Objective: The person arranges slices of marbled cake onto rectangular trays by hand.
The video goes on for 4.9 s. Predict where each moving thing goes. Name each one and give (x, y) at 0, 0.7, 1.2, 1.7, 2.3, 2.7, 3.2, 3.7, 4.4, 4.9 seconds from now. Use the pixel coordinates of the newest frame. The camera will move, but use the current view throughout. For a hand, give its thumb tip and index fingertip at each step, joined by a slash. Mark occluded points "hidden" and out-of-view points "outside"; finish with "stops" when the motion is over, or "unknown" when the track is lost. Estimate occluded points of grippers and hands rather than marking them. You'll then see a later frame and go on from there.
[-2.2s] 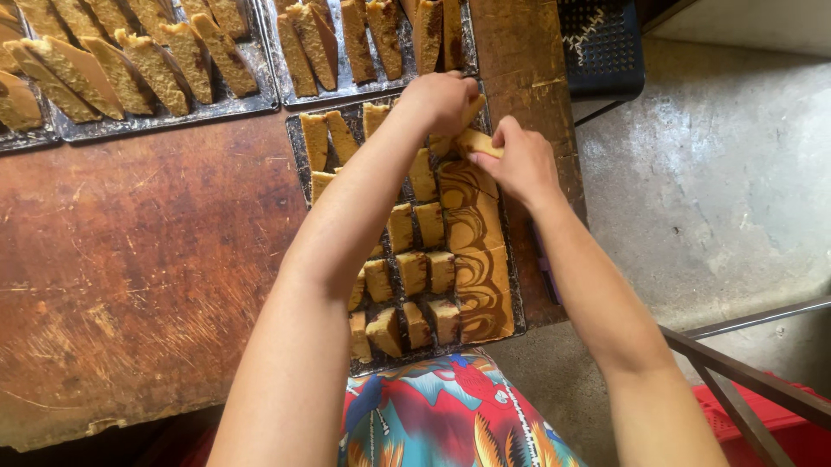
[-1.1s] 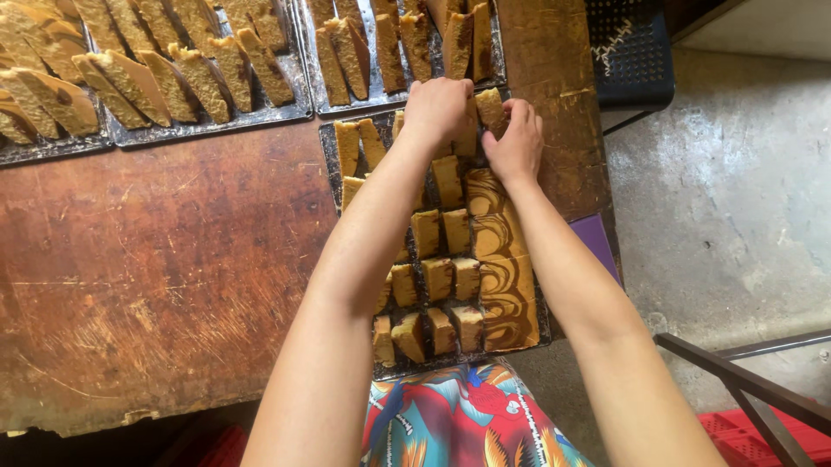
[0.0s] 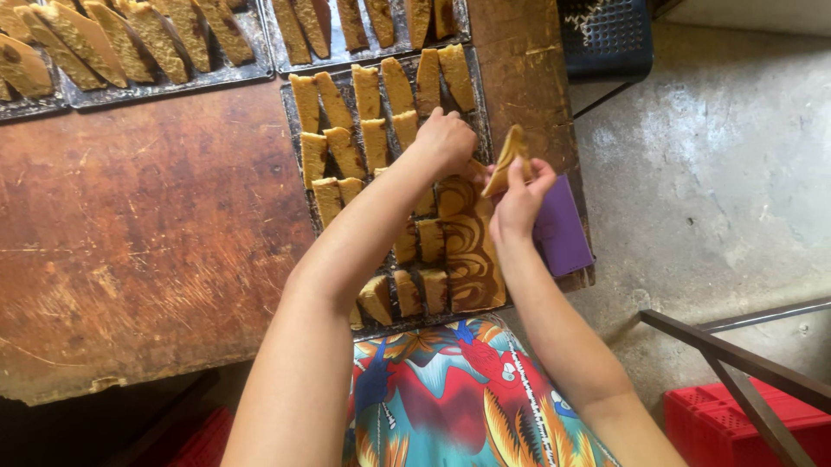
marbled cake slice: (475, 170) (464, 148) (477, 140) stops
marbled cake slice: (506, 158) (517, 138) (457, 112) (452, 142) (445, 139) stops
marbled cake slice: hidden hidden hidden (452, 201) (477, 213) (482, 183) stops
marbled cake slice: hidden (464, 187) (464, 187) (473, 173) (506, 223) (539, 189) (466, 180) (461, 183) (454, 186) (454, 186)
marbled cake slice: hidden hidden hidden hidden hidden hidden (465, 251) (465, 251) (491, 258) (483, 240)
marbled cake slice: hidden hidden hidden hidden hidden (481, 234) (481, 234) (515, 211) (511, 268) (520, 242)
left hand: (478, 184)/(459, 151) (491, 132)/(465, 92) (474, 132)/(462, 111) (448, 142)/(444, 112) (466, 231)/(460, 200) (507, 187)/(487, 156) (474, 196)/(463, 176) (473, 182)/(462, 167) (478, 274)/(489, 240) (496, 237)/(492, 194)
right hand: (518, 159)/(530, 157) (543, 133)/(537, 132) (481, 141)/(481, 152) (478, 189)/(494, 174) (519, 223)/(526, 219) (564, 192)/(565, 185) (487, 197)/(494, 200) (511, 221)/(529, 217) (533, 264)/(533, 261) (549, 232)/(541, 223)

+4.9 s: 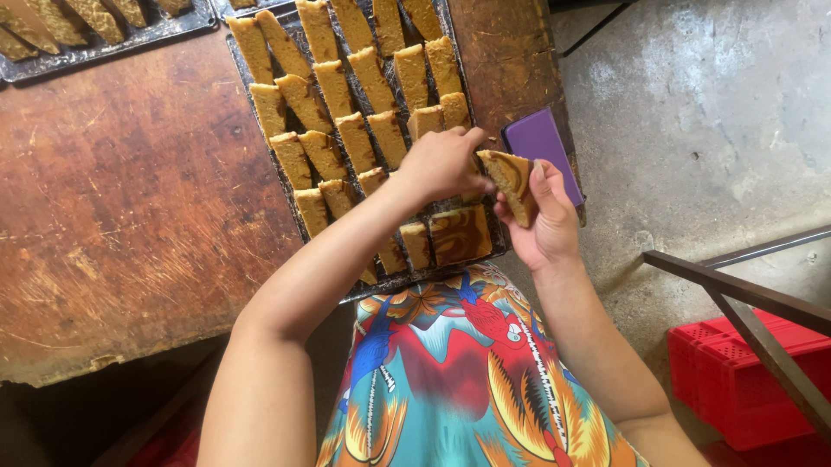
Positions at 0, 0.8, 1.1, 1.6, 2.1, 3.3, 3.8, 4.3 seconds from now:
marbled cake slice: (473, 185) (482, 170) (482, 170) (482, 170) (482, 170) (482, 170) hidden hidden
marbled cake slice: (510, 183) (444, 188) (450, 184) (462, 176) (462, 176) (462, 176) hidden hidden
marbled cake slice: (451, 246) (451, 246) (451, 246) (497, 236) (494, 228) (494, 228) hidden hidden
marbled cake slice: (467, 224) (468, 223) (473, 211) (529, 209) (520, 219) (418, 188) hidden hidden
left hand: (487, 182)/(483, 135) (447, 180)/(439, 166) (455, 179)/(450, 159) (500, 237)/(496, 229) (499, 263)/(502, 186) (363, 221)/(336, 191) (285, 416)/(279, 422) outside
right hand: (542, 172)/(535, 163) (468, 232)/(479, 206) (478, 227)/(497, 206) (555, 206)/(565, 187) (555, 204)/(529, 198) (530, 211)/(539, 178) (392, 317)/(368, 296) outside

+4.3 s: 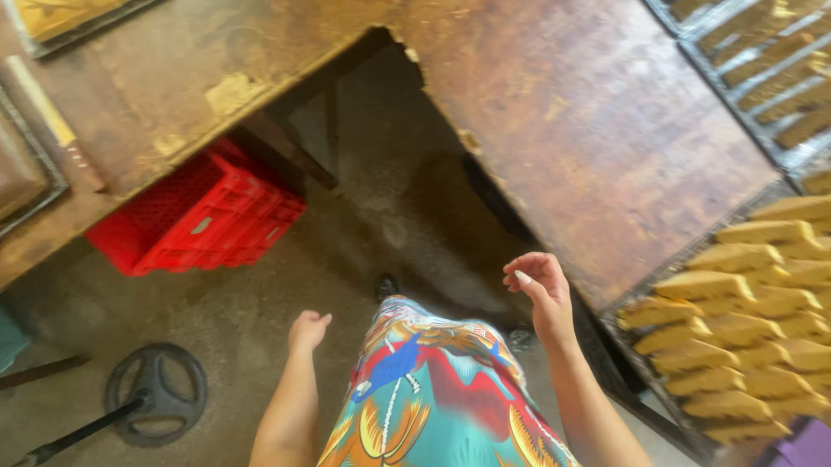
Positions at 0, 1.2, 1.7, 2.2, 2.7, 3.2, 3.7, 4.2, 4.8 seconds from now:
rectangular tray of marbled cake: hidden outside outside outside outside outside (389, 4) (465, 86) (539, 151)
left hand: (332, 312)/(317, 312) (155, 11)/(140, 0) outside outside outside outside outside (318, 31)/(328, 38) (412, 83)/(421, 87)
right hand: (523, 277)/(521, 263) outside outside outside outside outside (315, 24)/(330, 48) (373, 139)/(380, 158) (441, 209)/(453, 217)

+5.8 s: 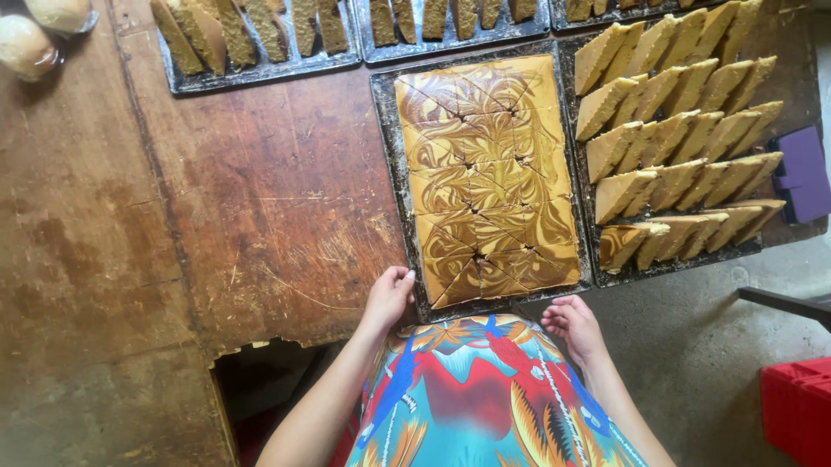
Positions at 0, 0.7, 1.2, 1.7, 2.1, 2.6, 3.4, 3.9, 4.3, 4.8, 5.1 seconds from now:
rectangular tray of marbled cake: (484, 180) (486, 181) (476, 178) (472, 177) (472, 174) (500, 165) (525, 169) stops
marbled cake slice: hidden hidden hidden hidden hidden (455, 67) (459, 78) (472, 65) (470, 71) (470, 70) (461, 73)
marbled cake slice: hidden hidden hidden hidden hidden (446, 80) (446, 80) (453, 86) (420, 66) (446, 64) (437, 78)
left hand: (414, 274)/(413, 276) (418, 267)/(415, 275) (397, 236)/(390, 234) (389, 200)/(394, 203) (395, 216)/(384, 212) (436, 215)/(414, 224) (421, 103)/(411, 93) (450, 105)/(432, 91) (431, 85)/(421, 68) (456, 90)/(421, 39) (449, 134)/(446, 124)
right hand: (556, 305)/(555, 304) (563, 300)/(561, 299) (563, 296)/(559, 300) (554, 292)/(548, 296) (554, 294)/(550, 298) (517, 191)/(512, 186) (438, 75)/(451, 67) (468, 44)/(470, 37) (470, 54)/(470, 41) (473, 55)/(474, 27) (458, 109)/(475, 107)

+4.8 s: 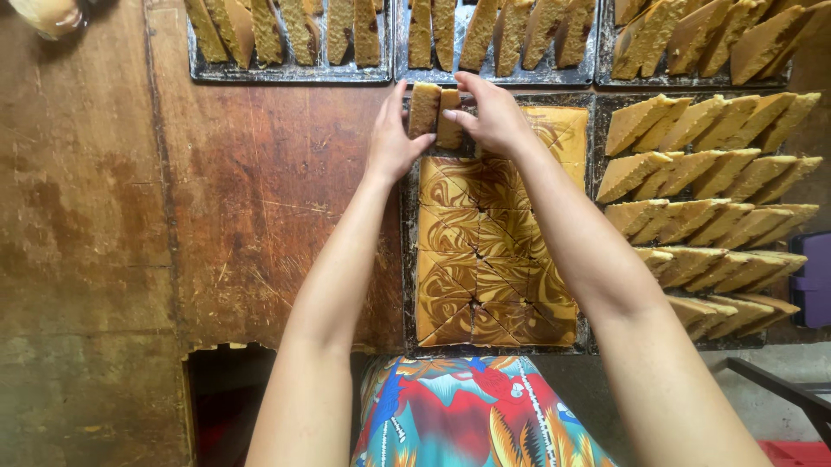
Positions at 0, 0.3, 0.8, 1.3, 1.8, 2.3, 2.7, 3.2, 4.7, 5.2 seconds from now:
marbled cake slice: (423, 110) (409, 119) stops
marbled cake slice: (460, 175) (449, 179) (444, 168) (444, 175) (440, 182) (442, 167) stops
marbled cake slice: (438, 192) (438, 192) (417, 191) (380, 195) (401, 187) (381, 209) stops
marbled cake slice: hidden hidden hidden (443, 232) (443, 232) (421, 231) (442, 225) (436, 229) (441, 219) (441, 219)
marbled cake slice: hidden hidden hidden (421, 250) (421, 250) (413, 247) (407, 244) (369, 238) (398, 232) (398, 232)
marbled cake slice: hidden hidden hidden hidden hidden hidden (439, 276) (439, 276) (445, 253) (437, 262)
marbled cake slice: hidden hidden hidden hidden hidden hidden (412, 296) (412, 296) (429, 281) (401, 257)
left hand: (429, 138)/(400, 80) (417, 180)/(416, 166) (425, 193)/(405, 160) (385, 213)/(383, 195) (420, 197)/(404, 158) (413, 246)/(403, 220) (411, 253)/(394, 224) (380, 253)/(377, 222) (412, 302)/(416, 274) (418, 276)/(391, 249)
right hand: (449, 111)/(457, 81) (426, 162)/(446, 161) (435, 169)/(430, 153) (456, 172)/(453, 152) (447, 178)/(451, 149) (415, 244)/(427, 217) (438, 229)/(436, 210) (447, 229)/(445, 208) (459, 267)/(449, 236) (439, 307)/(443, 274)

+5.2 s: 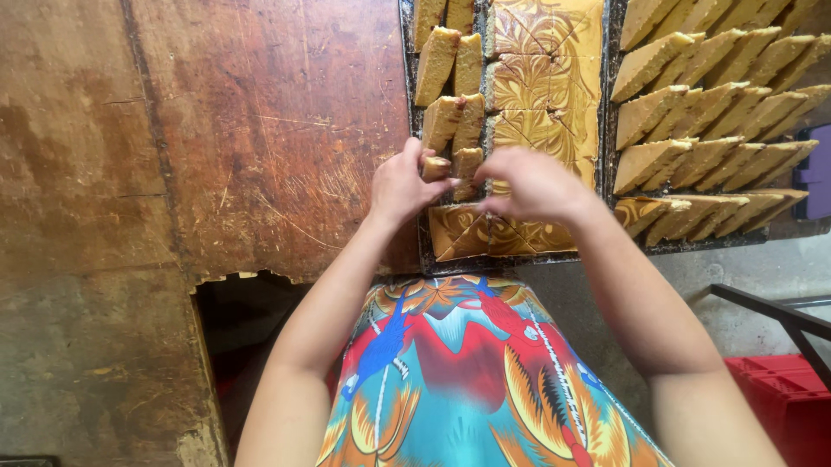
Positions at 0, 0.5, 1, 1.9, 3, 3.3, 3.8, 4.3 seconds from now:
marbled cake slice: (449, 226) (447, 237) (516, 202) (494, 232) (474, 234) stops
marbled cake slice: (470, 243) (470, 243) (470, 230) (463, 235) (450, 238) stops
marbled cake slice: hidden hidden hidden hidden (559, 18) (542, 14) outside outside
marbled cake slice: hidden hidden hidden hidden (522, 39) (522, 39) (522, 52) outside
left hand: (455, 184)/(424, 157) (452, 186)/(439, 150) (460, 257)/(444, 233) (466, 234)/(480, 197) (454, 178)/(436, 149) (515, 93)/(510, 53) (534, 59)/(512, 22) outside
right hand: (480, 210)/(482, 178) (458, 244)/(455, 204) (519, 216)/(535, 187) (490, 241)/(493, 212) (541, 132)/(538, 119) (514, 16)/outside outside outside

